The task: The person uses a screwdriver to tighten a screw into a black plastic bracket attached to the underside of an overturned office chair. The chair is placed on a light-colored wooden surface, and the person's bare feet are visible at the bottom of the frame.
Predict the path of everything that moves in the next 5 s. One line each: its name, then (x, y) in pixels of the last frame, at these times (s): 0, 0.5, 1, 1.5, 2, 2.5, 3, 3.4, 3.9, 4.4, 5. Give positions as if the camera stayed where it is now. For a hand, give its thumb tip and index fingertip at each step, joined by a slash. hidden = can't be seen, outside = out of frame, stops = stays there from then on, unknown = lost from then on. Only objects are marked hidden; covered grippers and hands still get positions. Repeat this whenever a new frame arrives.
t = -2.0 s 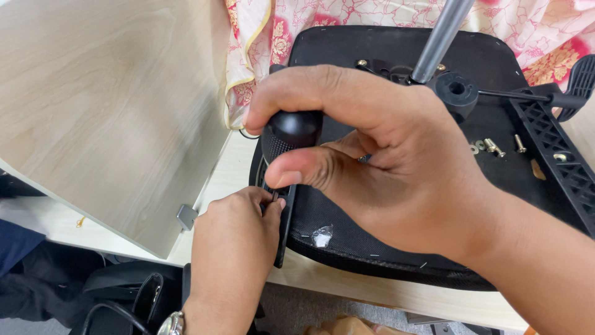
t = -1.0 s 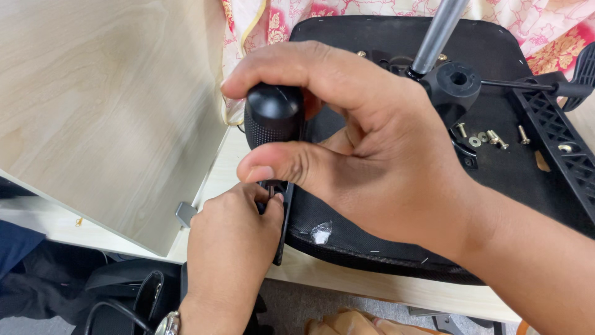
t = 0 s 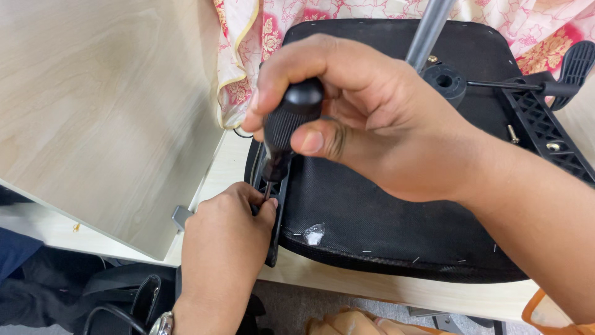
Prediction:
black-handled screwdriver: (287, 128) (269, 118) (266, 133) (286, 115) (291, 116) (284, 108) (270, 126) (298, 99) (303, 98) (306, 129) (311, 134)
right hand: (288, 146)/(273, 108) (261, 150)/(237, 61) (275, 155)/(239, 85) (290, 122)/(275, 75) (277, 141)/(259, 85) (279, 136)/(269, 58) (278, 154)/(243, 104) (318, 107)/(282, 43) (297, 116)/(290, 61) (319, 155)/(296, 101) (328, 168)/(302, 113)

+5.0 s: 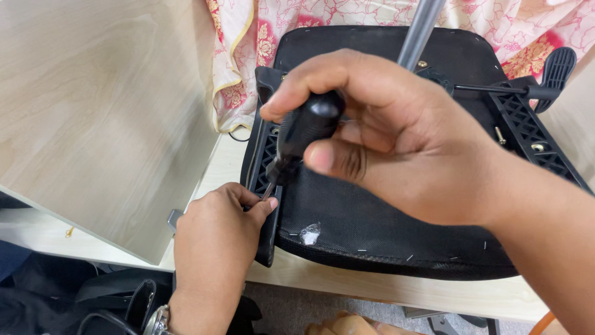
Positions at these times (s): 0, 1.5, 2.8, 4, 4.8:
black-handled screwdriver: (301, 132) (310, 132) (313, 127) (317, 107) (309, 101)
left hand: (275, 201)/(253, 212) (274, 200)/(251, 211) (270, 200)/(252, 210) (273, 203)/(239, 188) (265, 200)/(245, 198)
right hand: (319, 165)/(292, 112) (339, 142)/(293, 110) (290, 152)/(291, 100) (301, 131)/(325, 56) (292, 121)/(303, 69)

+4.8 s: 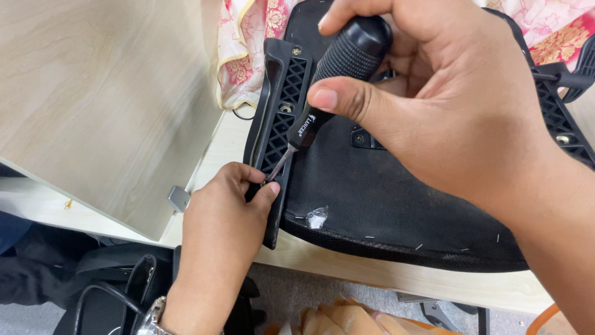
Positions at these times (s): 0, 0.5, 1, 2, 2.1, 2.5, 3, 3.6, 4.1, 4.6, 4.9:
black-handled screwdriver: (336, 74) (318, 75) (311, 80) (298, 80) (305, 76) (318, 97) (313, 92) (337, 99) (348, 70) (349, 73) (355, 78)
small brass-colored screw: (266, 181) (270, 184) (268, 185) (265, 182) (264, 181) (266, 187) hidden hidden (275, 192) stops
left hand: (275, 185)/(254, 182) (256, 173)/(257, 180) (264, 192)/(254, 171) (257, 188)/(253, 180) (256, 188)/(254, 179) (260, 191)/(254, 182) (276, 195)/(264, 191) (276, 203)/(265, 195) (277, 201)/(261, 191) (279, 201)/(256, 186) (276, 199)/(257, 189)
right hand: (315, 97)/(331, 36) (294, 98)/(303, 35) (300, 105)/(269, 53) (286, 101)/(261, 46) (291, 100)/(273, 72) (314, 116)/(295, 84) (284, 89)/(279, 80) (315, 112)/(292, 103) (321, 70)/(322, 42) (329, 78)/(334, 49) (350, 77)/(361, 48)

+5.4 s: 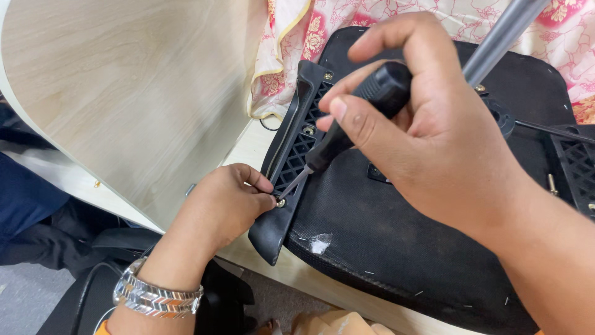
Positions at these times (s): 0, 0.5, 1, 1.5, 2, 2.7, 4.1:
black-handled screwdriver: (358, 114) (344, 124) (350, 125) (337, 107) (319, 113) (322, 107) (336, 114)
left hand: (273, 202)/(266, 199) (271, 200)/(266, 194) (273, 201)/(267, 194) (282, 211)/(268, 209) (282, 207)/(257, 207) (283, 212)/(265, 207) (281, 215)/(261, 207)
right hand: (348, 106)/(363, 65) (314, 135)/(325, 106) (327, 136)/(346, 89) (309, 121)/(334, 62) (298, 139)/(313, 79) (305, 128)/(302, 70) (336, 127)/(319, 57)

